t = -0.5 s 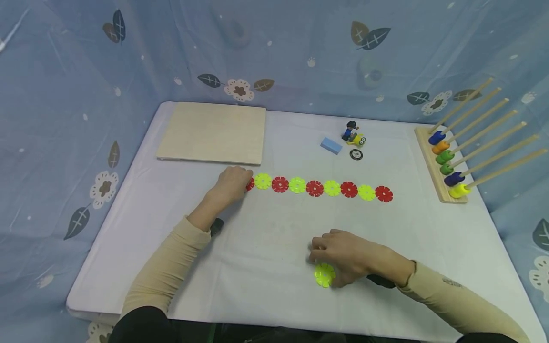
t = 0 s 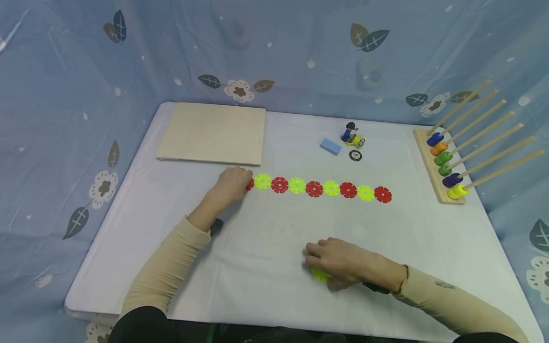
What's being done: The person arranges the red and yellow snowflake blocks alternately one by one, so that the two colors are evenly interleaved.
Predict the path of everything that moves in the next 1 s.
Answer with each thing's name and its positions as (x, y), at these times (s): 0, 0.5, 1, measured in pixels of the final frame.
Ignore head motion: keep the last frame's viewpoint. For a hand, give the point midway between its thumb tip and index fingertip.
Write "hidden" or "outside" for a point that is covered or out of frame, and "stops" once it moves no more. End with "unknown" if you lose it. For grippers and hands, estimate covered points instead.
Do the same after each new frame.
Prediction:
yellow snowflake block: (321, 273) (327, 249) (370, 199)
right hand: (319, 279) (326, 254) (370, 203)

